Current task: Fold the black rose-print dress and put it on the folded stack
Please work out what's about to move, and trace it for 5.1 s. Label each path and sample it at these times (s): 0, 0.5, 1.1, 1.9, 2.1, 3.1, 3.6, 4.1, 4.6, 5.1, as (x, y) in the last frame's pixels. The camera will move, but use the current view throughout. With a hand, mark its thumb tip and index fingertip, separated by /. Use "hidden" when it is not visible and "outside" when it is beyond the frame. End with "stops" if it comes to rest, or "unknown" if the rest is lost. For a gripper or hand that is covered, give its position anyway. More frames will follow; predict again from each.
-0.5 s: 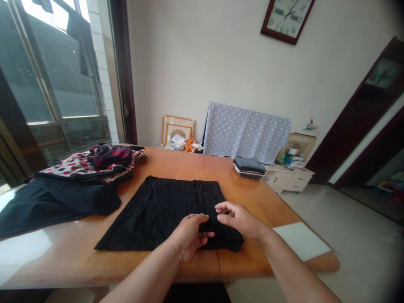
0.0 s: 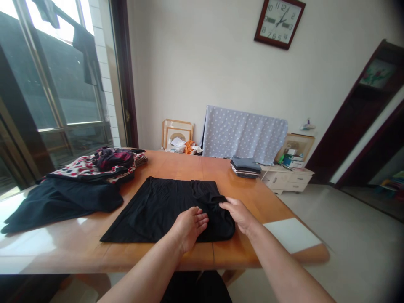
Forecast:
black garment: (172, 210) (172, 210) (168, 210) (165, 210) (165, 210) (160, 211) (165, 210) stops
left hand: (199, 208)/(203, 210) (197, 196)/(213, 202) (203, 204)/(203, 204) (195, 216)/(197, 201) (189, 218)/(195, 207) (192, 203)/(192, 203) (212, 210)/(211, 205) (219, 223)/(209, 202) (207, 192)/(206, 186) (204, 187)/(202, 181)
right hand: (220, 205)/(218, 204) (221, 206)/(216, 204) (224, 217)/(220, 220) (221, 228)/(216, 225) (223, 229)/(220, 233) (217, 227)/(212, 218) (224, 218)/(222, 224) (211, 203)/(210, 195) (208, 186)/(208, 182) (209, 182)/(209, 179)

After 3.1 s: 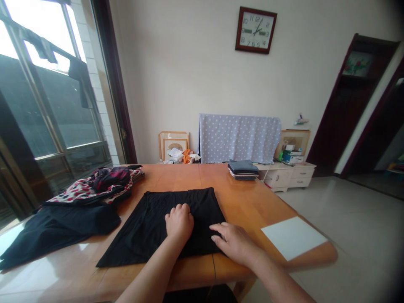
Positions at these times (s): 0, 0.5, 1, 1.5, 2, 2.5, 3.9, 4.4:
black garment: (161, 226) (166, 225) (170, 223) stops
left hand: (190, 214)/(190, 214) (210, 220)/(209, 215) (218, 232)/(207, 211) (205, 201)/(204, 194) (201, 196)/(200, 190) (200, 196)/(194, 190) (209, 224)/(201, 211) (206, 218)/(203, 209)
right hand: (216, 238)/(210, 228) (221, 227)/(220, 233) (209, 212)/(208, 204) (205, 194)/(205, 190) (206, 190)/(207, 187) (206, 193)/(209, 188) (219, 217)/(219, 208) (229, 190)/(230, 199)

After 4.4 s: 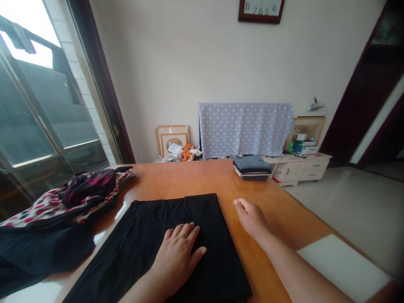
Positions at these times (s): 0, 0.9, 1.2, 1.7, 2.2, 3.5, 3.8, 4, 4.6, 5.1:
black garment: (164, 240) (164, 240) (164, 240) (164, 240) (164, 240) (180, 252) (179, 253) (178, 252) (191, 251) (203, 254)
left hand: (205, 247)/(203, 229) (202, 256)/(200, 228) (202, 255)/(200, 228) (204, 252)/(200, 226) (177, 232)/(173, 220) (124, 251)/(109, 258) (128, 252)/(120, 253) (128, 251)/(128, 246) (173, 217)/(175, 205) (217, 233)/(210, 208)
right hand: (237, 201)/(238, 212) (223, 225)/(221, 215) (225, 225)/(222, 215) (221, 232)/(215, 219) (220, 238)/(215, 224) (221, 238)/(217, 225) (221, 238)/(216, 225) stops

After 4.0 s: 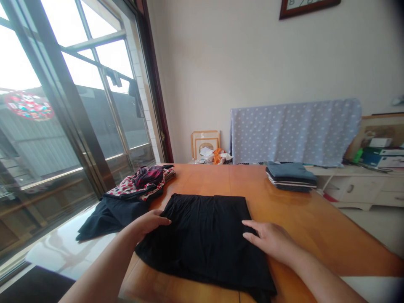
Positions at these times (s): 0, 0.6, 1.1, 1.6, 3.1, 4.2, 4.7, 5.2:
black garment: (207, 240) (218, 241) (228, 249) (228, 248) (227, 238) (230, 249) (228, 246) (231, 243)
left hand: (175, 222)/(173, 221) (207, 204)/(208, 197) (244, 228)/(237, 207) (251, 216)/(248, 213) (237, 191)/(234, 184) (210, 216)/(209, 211) (210, 214)/(212, 210) (207, 218)/(211, 216)
right hand: (248, 235)/(243, 223) (249, 235)/(243, 221) (250, 235)/(245, 221) (256, 231)/(251, 230) (251, 235)/(243, 220) (253, 251)/(237, 231) (255, 264)/(236, 239) (250, 266)/(231, 239)

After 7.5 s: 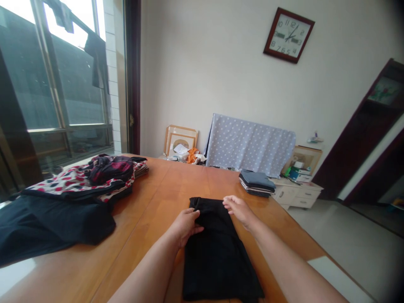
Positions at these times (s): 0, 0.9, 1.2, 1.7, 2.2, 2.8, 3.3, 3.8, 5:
black garment: (216, 248) (213, 264) (184, 253) (186, 251) (181, 246) (183, 250) (187, 248) (195, 247) (196, 251)
left hand: (202, 212)/(201, 213) (178, 193)/(178, 196) (153, 193)/(153, 197) (154, 198)/(148, 195) (145, 196)/(146, 189) (179, 209)/(177, 210) (199, 200)/(196, 203) (205, 201)/(203, 197) unknown
right hand: (225, 198)/(223, 201) (197, 233)/(193, 223) (147, 245)/(151, 218) (151, 245)/(149, 241) (138, 298)/(139, 272) (206, 238)/(211, 244) (218, 247)/(217, 251) (215, 243)/(215, 247) (217, 200)/(217, 203)

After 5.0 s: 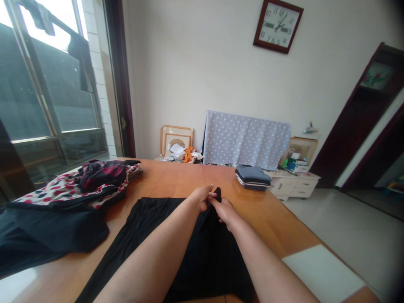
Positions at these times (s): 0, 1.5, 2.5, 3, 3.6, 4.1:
black garment: (189, 251) (171, 247) (167, 242) (170, 249) (166, 253) (171, 261)
right hand: (210, 198)/(211, 201) (204, 196)/(204, 203) (196, 200)/(196, 200) (205, 206)/(205, 209) (213, 242)/(207, 232) (244, 251)/(237, 245)

